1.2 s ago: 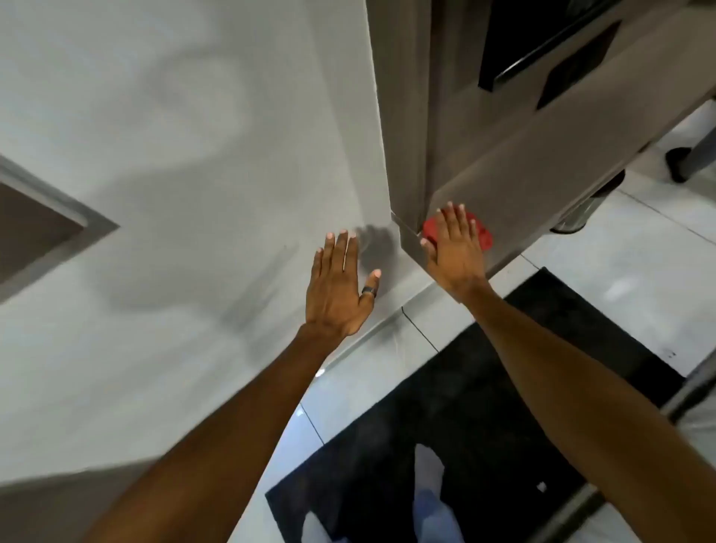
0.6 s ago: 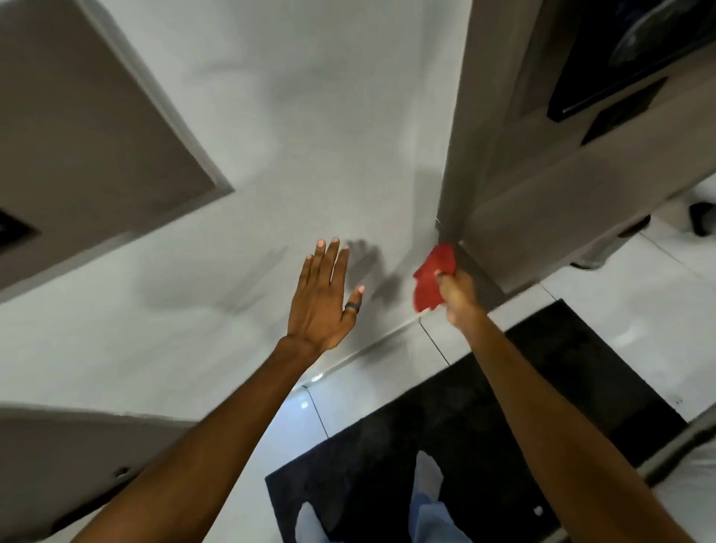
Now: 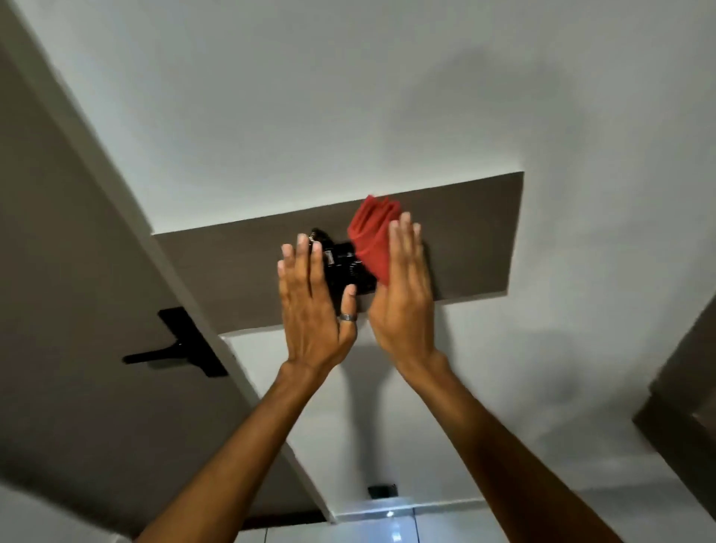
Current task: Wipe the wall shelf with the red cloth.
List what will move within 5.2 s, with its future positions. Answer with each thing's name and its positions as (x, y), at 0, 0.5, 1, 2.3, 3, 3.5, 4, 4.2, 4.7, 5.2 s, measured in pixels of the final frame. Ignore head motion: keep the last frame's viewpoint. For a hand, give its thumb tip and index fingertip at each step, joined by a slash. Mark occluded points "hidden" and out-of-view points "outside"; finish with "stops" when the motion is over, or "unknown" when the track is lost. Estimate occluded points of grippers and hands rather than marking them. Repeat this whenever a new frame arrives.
red cloth: (378, 237) (364, 246) (377, 244) (376, 251) (390, 255) (381, 271) (373, 253) (384, 250) (391, 267) (328, 286)
left hand: (346, 281)/(309, 242) (290, 264)/(272, 228) (291, 266)/(271, 232) (291, 266)/(270, 232) (290, 266)/(270, 233) (289, 267)/(270, 234) (290, 268)/(271, 233) (290, 268)/(271, 234) (282, 266)/(266, 231) (274, 263)/(257, 230)
right hand: (381, 266)/(397, 226) (349, 272)/(342, 237) (359, 256)/(366, 224) (355, 256)/(366, 226) (369, 259)/(376, 233) (360, 282)/(362, 258) (351, 264)/(354, 232) (364, 259)/(369, 229) (385, 276)/(386, 255) (304, 293)/(313, 269)

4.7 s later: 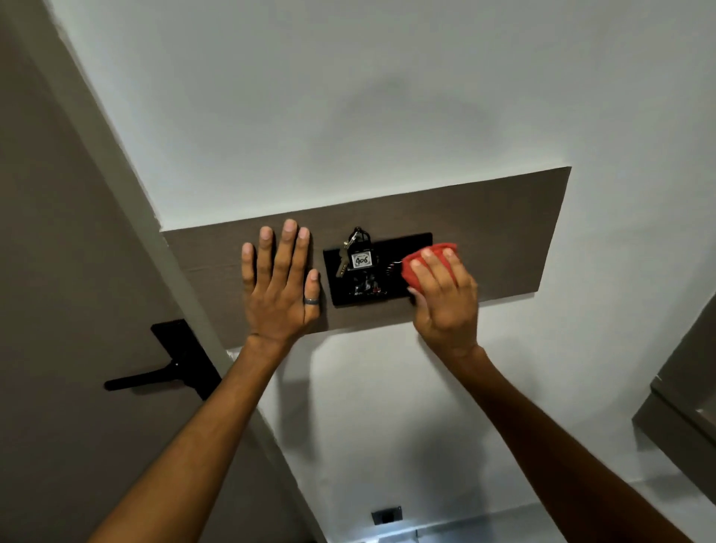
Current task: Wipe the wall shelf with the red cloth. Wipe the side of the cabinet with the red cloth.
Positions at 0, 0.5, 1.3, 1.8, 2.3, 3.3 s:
red cloth: (428, 266) (362, 289) (371, 289) (399, 278) (408, 258) (516, 350)
left hand: (308, 267)/(295, 227) (298, 265)/(284, 226) (301, 266)/(285, 226) (299, 264)/(283, 225) (304, 264)/(287, 224) (389, 350)/(370, 313)
right hand: (420, 276)/(423, 253) (334, 298)/(344, 270) (342, 295)/(353, 269) (382, 279)/(396, 252) (385, 263)/(394, 234) (516, 333)/(517, 315)

